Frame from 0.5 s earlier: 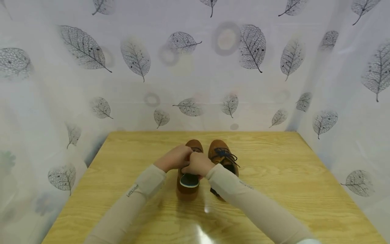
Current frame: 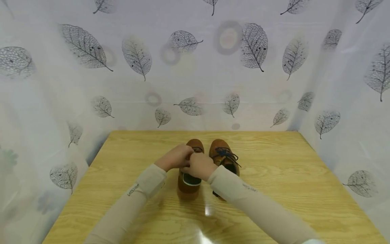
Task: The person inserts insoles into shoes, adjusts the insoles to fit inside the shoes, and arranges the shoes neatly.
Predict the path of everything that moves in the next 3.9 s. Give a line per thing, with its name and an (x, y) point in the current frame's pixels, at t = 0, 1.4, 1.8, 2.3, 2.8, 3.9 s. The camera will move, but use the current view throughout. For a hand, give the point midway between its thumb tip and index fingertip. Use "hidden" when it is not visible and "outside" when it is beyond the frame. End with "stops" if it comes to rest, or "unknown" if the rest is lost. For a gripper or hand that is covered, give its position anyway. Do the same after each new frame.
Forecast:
dark green insole with white edge: (191, 180) (190, 174) (189, 172) (188, 172) (186, 171) hidden
right hand: (187, 171) (188, 170) (192, 170) (191, 175) (194, 176) unknown

